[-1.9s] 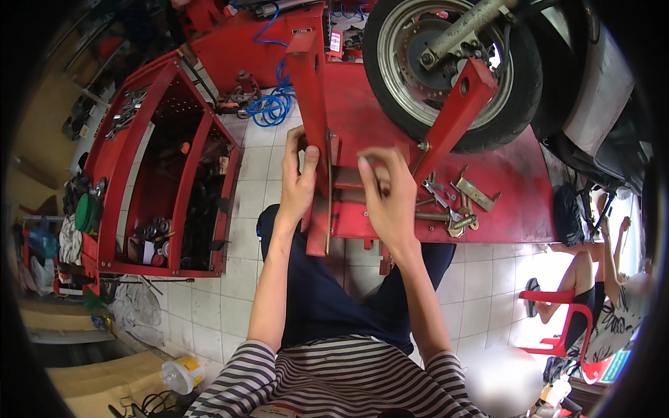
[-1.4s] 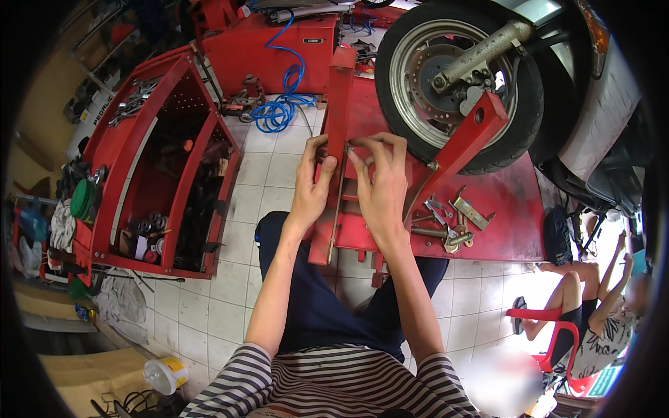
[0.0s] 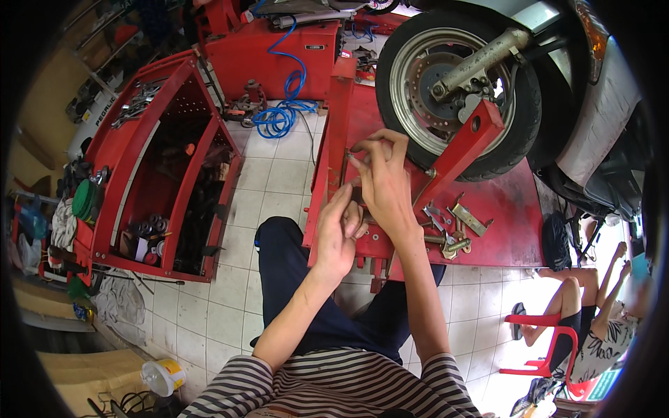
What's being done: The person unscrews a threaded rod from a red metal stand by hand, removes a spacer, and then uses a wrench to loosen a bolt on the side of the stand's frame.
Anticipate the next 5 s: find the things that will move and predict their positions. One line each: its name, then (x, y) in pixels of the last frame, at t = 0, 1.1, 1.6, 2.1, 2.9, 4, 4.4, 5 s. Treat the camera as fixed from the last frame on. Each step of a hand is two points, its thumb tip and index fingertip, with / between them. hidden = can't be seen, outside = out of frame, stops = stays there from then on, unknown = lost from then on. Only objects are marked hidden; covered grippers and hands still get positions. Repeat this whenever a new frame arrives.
curved brass-colored metal strip: (342, 180) (342, 180) (342, 180) (342, 180) (339, 209) (334, 205) (336, 210) (348, 195)
silver bolt: hidden hidden hidden hidden hidden hidden (336, 152) (299, 147)
small metal nut: (349, 153) (415, 242) (430, 266) hidden hidden hidden hidden hidden
left hand: (346, 186)/(360, 199) (411, 247)/(411, 248) (420, 280)/(419, 270) (386, 297)/(382, 288) (323, 155)/(321, 155) (331, 149)/(331, 151) (327, 145)/(329, 145) (283, 145)/(302, 162)
right hand: (356, 161)/(360, 150) (417, 250)/(426, 244) (437, 266)/(440, 264) (442, 267)/(445, 263) (357, 156)/(362, 146) (353, 162)/(358, 148) (353, 166)/(360, 152) (380, 157)/(385, 147)

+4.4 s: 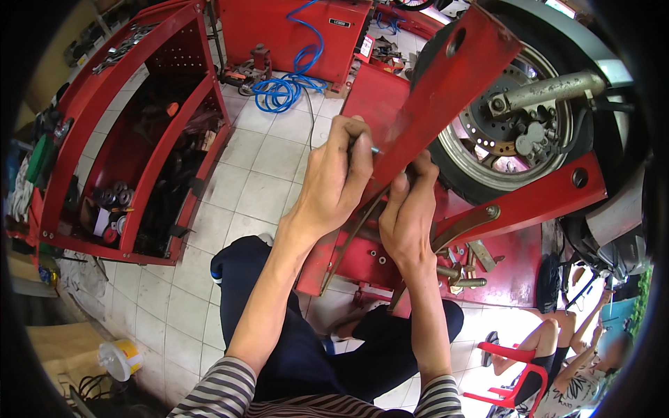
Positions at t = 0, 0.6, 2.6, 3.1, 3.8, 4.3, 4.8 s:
curved brass-colored metal strip: (352, 230) (381, 221) (567, 272) (523, 241) (496, 235) (483, 247) (511, 272)
silver bolt: (374, 150) (319, 130) hidden (491, 230) (463, 226) (460, 241) hidden
left hand: (364, 138)/(365, 138) (296, 122)/(317, 153) (546, 243)/(533, 243) (486, 229)/(483, 228) (462, 227)/(461, 222) (455, 242)/(456, 232) (474, 272)/(489, 272)
right hand: (387, 173)/(402, 156) (445, 177)/(445, 162) (581, 288)/(576, 278) (540, 253)/(531, 250) (504, 240)/(509, 242) (495, 242)/(498, 242) (541, 250)/(543, 249)

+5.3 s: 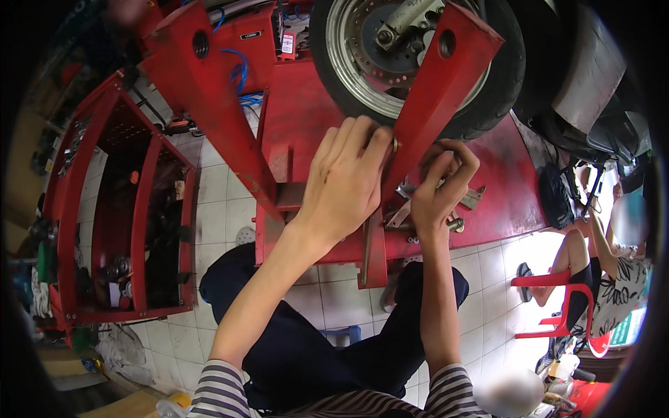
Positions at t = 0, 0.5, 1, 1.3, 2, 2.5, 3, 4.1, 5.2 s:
silver combination wrench: (413, 205) (413, 205) (413, 205) (413, 205) (448, 187) (481, 169) (407, 195) (388, 211) (389, 210)
left hand: (379, 155)/(385, 137) (363, 163)/(385, 143) (364, 165)/(383, 142) (366, 150)/(378, 138) (358, 144)/(353, 125) (370, 160)/(367, 142) (403, 211)/(407, 222) (371, 176)/(390, 212) (387, 210)/(372, 185)
right hand: (438, 153)/(445, 142) (439, 164)/(444, 157) (452, 192)/(456, 186) (416, 193)/(423, 186) (402, 182)/(405, 176) (470, 159)/(466, 154) (471, 167)/(469, 142) (442, 127)/(431, 120) (426, 133)/(434, 111)

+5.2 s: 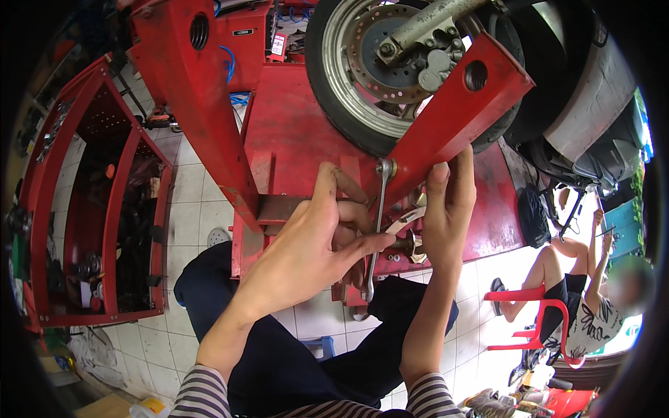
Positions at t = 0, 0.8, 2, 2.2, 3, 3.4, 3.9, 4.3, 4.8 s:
silver combination wrench: (377, 230) (368, 225) (372, 226) (371, 226) (388, 237) (394, 119) (366, 136) (360, 172) (346, 162)
left hand: (379, 233)/(365, 206) (374, 209)/(366, 196) (364, 222)/(381, 191) (361, 227)/(375, 194) (369, 209)/(384, 187) (379, 152)/(380, 131) (374, 129)/(375, 143) (343, 161)/(358, 171) (325, 154)/(351, 162)
right hand: (428, 157)/(436, 133) (375, 278)/(365, 263) (350, 282)/(348, 258) (341, 287)/(337, 262) (482, 190)/(501, 158) (407, 178)/(413, 145) (400, 176)/(412, 143) (401, 177)/(414, 144) (405, 178)/(417, 147)

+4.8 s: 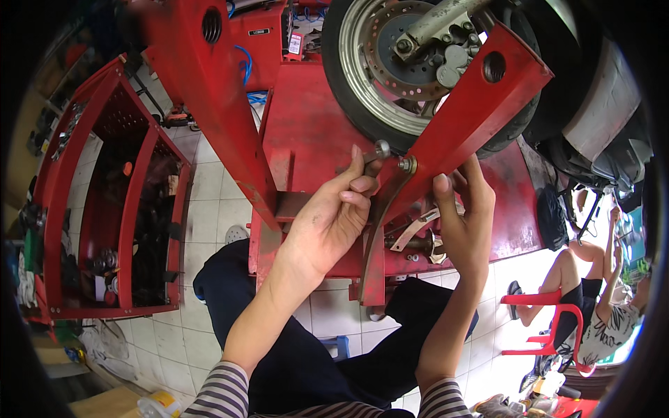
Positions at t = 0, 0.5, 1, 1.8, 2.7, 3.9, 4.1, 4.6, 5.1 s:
silver combination wrench: (366, 159) (323, 153) (355, 227) (376, 231) (386, 131) (371, 199) (418, 223) (475, 205) (485, 205)
left hand: (345, 151)/(370, 159) (363, 163)/(358, 158) (373, 205)/(389, 186) (376, 219)/(394, 209) (394, 162)/(393, 134) (359, 182)/(380, 190) (415, 216)/(425, 213) (430, 210)/(462, 224) (459, 229)/(464, 234)
right hand: (425, 175)/(437, 145) (422, 176)/(434, 143) (420, 177)/(433, 143) (420, 178)/(433, 141) (422, 175)/(431, 145) (436, 234)/(462, 205) (436, 245)/(438, 222) (513, 197)/(515, 190) (523, 182)/(520, 176)

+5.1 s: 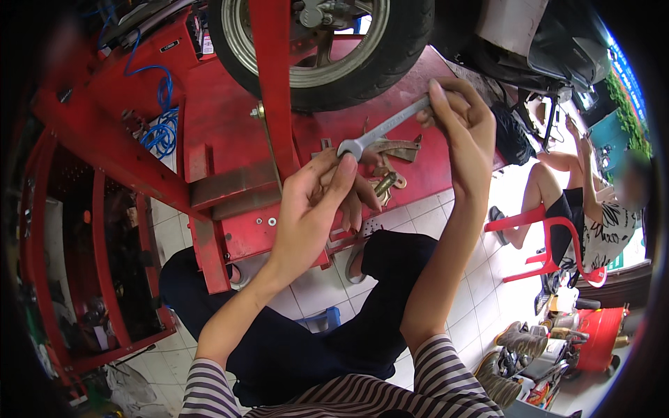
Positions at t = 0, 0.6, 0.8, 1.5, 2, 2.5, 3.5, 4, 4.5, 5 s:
silver combination wrench: (389, 125) (360, 147) (367, 151) (376, 146) (339, 137) hidden hidden hidden hidden hidden
left hand: (352, 158)/(372, 163) (329, 200)/(292, 189) (228, 160)/(187, 164) (253, 118)/(258, 110) (256, 126)/(256, 118) (258, 122)/(255, 111) (267, 122)/(259, 115) (261, 125)/(253, 110) (264, 125)/(262, 117) (262, 128)/(253, 107)
right hand: (430, 88)/(429, 85) (388, 128)/(395, 130) (392, 145)/(402, 144) (401, 140)/(410, 136) (347, 100)/(344, 89) (320, 106)/(315, 92) stops

